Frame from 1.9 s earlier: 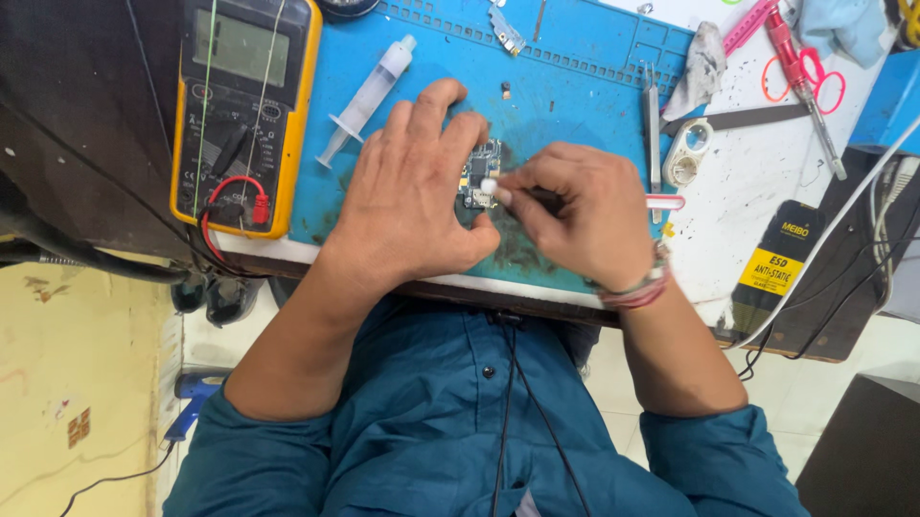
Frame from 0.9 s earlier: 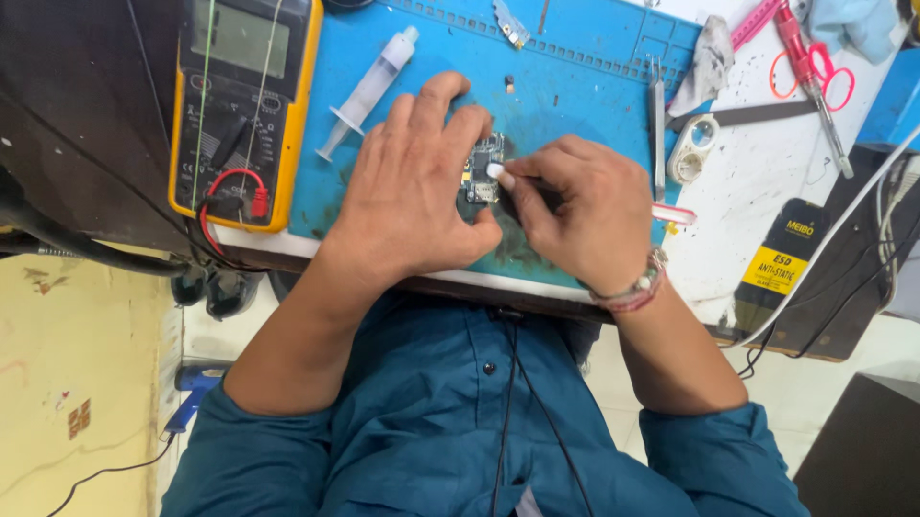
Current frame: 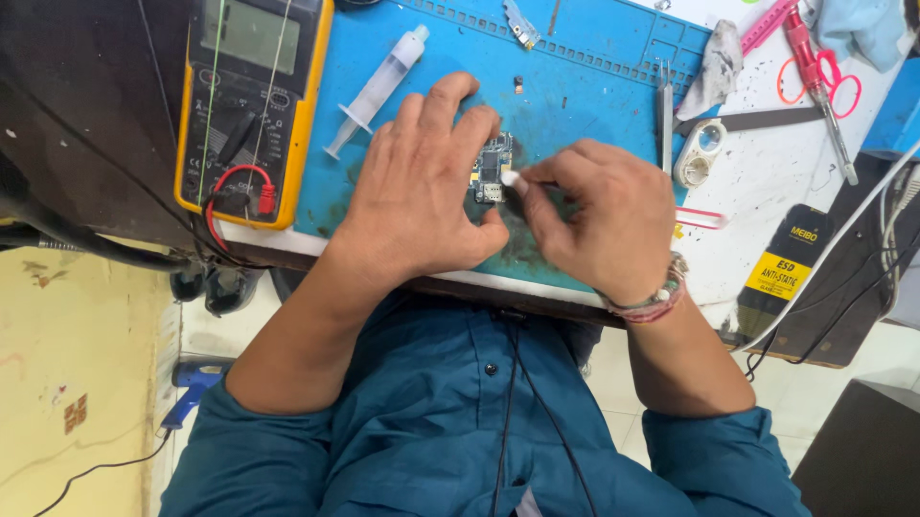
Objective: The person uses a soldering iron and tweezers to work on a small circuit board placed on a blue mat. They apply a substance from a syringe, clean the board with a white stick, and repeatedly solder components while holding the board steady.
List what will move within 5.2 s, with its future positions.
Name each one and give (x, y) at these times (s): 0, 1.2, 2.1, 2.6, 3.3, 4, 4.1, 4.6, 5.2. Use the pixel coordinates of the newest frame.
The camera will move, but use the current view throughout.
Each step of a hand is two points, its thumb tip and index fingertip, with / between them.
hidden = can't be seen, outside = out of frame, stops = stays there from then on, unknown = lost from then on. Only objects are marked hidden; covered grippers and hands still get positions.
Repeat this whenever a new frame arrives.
small circuit board: (492, 168) (492, 168) (492, 168) (492, 168) (492, 168) (492, 168) (492, 168) (512, 176) (499, 175)
white and pink toothbrush: (615, 200) (612, 214) (604, 218) (600, 212) (622, 226) (758, 134) stops
metal tweezers: (666, 126) (666, 126) (666, 126) (666, 126) (666, 126) (661, 139) (664, 146) (697, 171) (643, 247)
left hand: (484, 215)/(486, 129) (486, 219)/(488, 133) (484, 224)/(489, 139) (487, 220)/(489, 135) (488, 222)/(487, 140) (485, 224)/(504, 142) (495, 223)/(497, 137) (498, 218)/(512, 142) (475, 225)/(475, 182)
right hand: (517, 187)/(529, 185) (512, 199)/(522, 193) (511, 203)/(522, 201) (510, 201)/(521, 198) (524, 215)/(532, 213) (651, 150)/(658, 141) (661, 150)/(667, 146) (703, 181)/(707, 142) (616, 202)/(611, 193)

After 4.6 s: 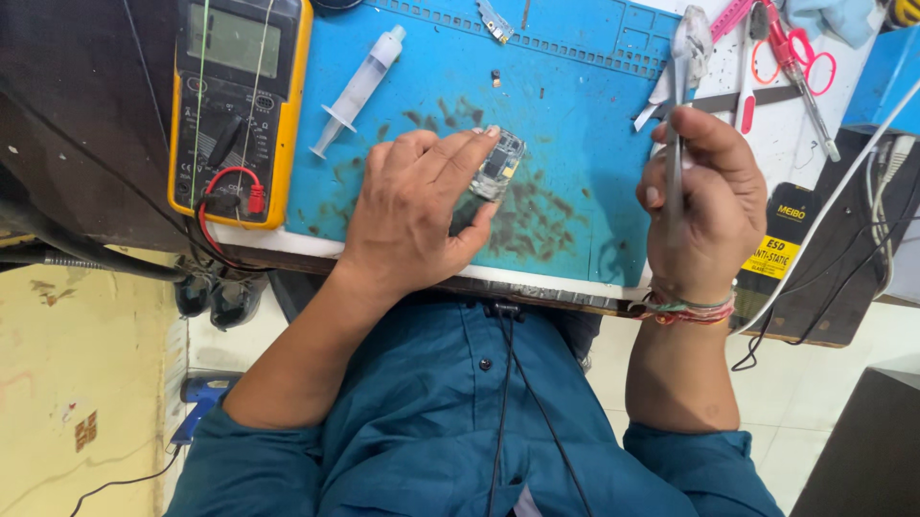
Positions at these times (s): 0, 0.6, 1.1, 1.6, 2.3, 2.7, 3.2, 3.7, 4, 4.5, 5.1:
metal tweezers: (676, 151) (625, 228) (558, 229) (556, 229) (555, 230) (555, 231) (555, 231) (554, 231) (554, 231) (559, 233) (576, 227)
left hand: (485, 207)/(493, 129) (462, 214)/(460, 171) (477, 207)/(479, 177) (479, 209)/(481, 177) (480, 209)/(478, 177) (481, 208)/(479, 176) (479, 209)/(480, 177) (480, 209)/(479, 177) (479, 210)/(478, 178) (481, 211)/(480, 177) (482, 202)/(467, 148)
right hand: (686, 163)/(688, 124) (600, 186)/(596, 178) (527, 203)/(532, 191) (523, 202)/(526, 191) (521, 204)/(525, 192) (521, 204)/(525, 192) (522, 204)/(528, 194) (522, 205)/(528, 196) (521, 201)/(527, 194) (526, 208)/(534, 201) (548, 207)/(560, 195)

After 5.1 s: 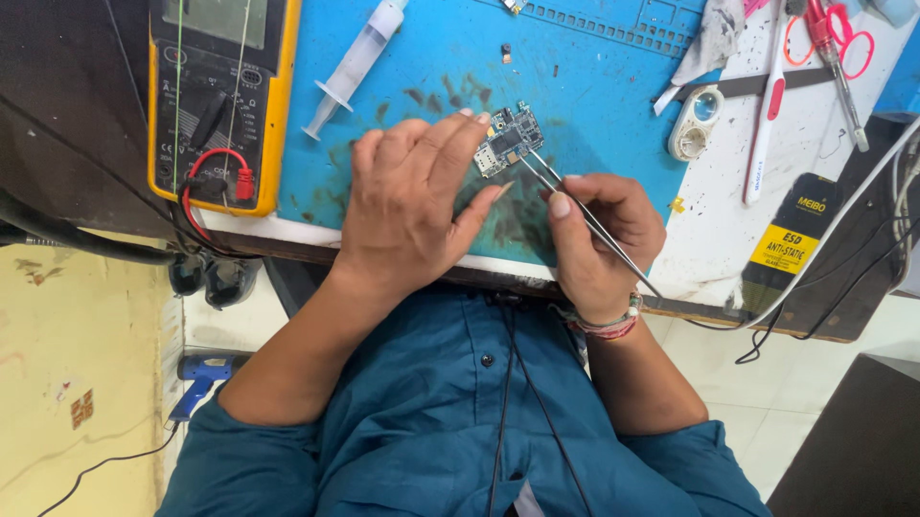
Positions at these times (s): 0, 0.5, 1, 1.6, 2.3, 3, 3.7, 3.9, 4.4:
small circuit board: (507, 139) (473, 163) (485, 154) (484, 155) (483, 156) (482, 156) (481, 155) stops
metal tweezers: (591, 223) (634, 164) (631, 197) (618, 202) (618, 204) (609, 210) (576, 224) (576, 224) (587, 219)
left hand: (491, 193)/(477, 134) (497, 204)/(453, 174) (500, 210)/(470, 116) (496, 212)/(469, 115) (496, 211)/(467, 116) (496, 203)/(467, 117) (499, 203)/(465, 118) (498, 204)/(464, 117) (455, 216)/(411, 164)
right hand: (560, 199)/(574, 186) (590, 146)/(605, 117) (588, 176)/(598, 161) (579, 181)/(588, 167) (580, 182)/(588, 168) (570, 189)/(577, 178) (538, 201)/(546, 190) (540, 201)/(547, 191) (552, 192)/(559, 181)

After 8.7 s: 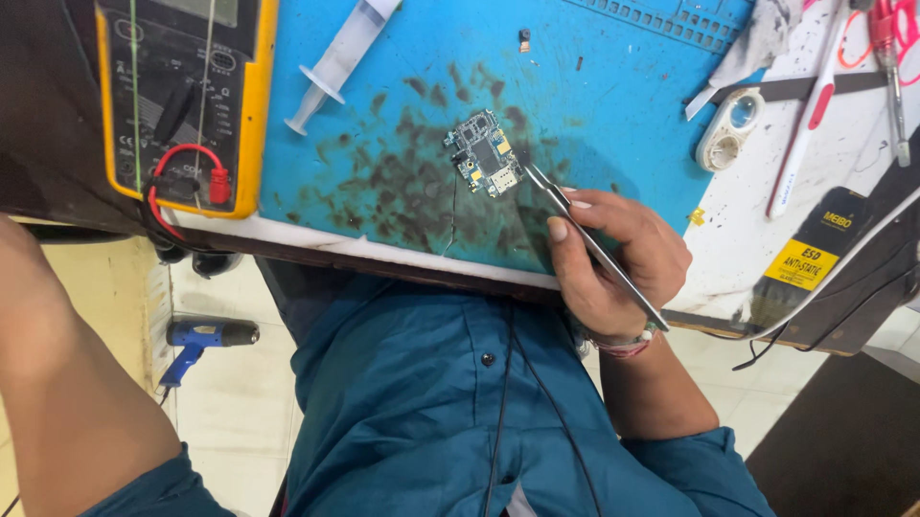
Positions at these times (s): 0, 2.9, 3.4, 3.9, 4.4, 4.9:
metal tweezers: (597, 248) (625, 224) (617, 252) (622, 243) (609, 229) (605, 226)
yellow and black hot air gun: hidden hidden hidden (444, 63) (480, 104) (479, 105)
right hand: (563, 218)/(578, 210) (581, 198)/(594, 181) (574, 218)/(586, 211) (577, 206)/(588, 198) (561, 195)/(572, 184) (557, 193)/(569, 182)

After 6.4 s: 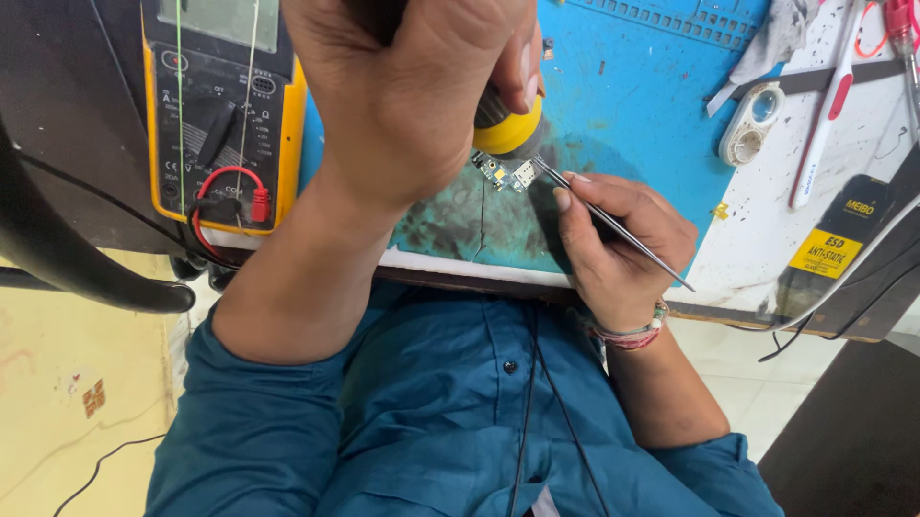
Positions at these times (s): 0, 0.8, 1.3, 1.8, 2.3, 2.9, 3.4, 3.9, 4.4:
right hand: (567, 193)/(579, 182) (566, 194)/(578, 181) (568, 194)/(577, 181) (566, 194)/(579, 181) (568, 193)/(578, 180) (568, 192)/(580, 181) (570, 193)/(581, 183) (578, 194)/(591, 183) (585, 193)/(598, 179)

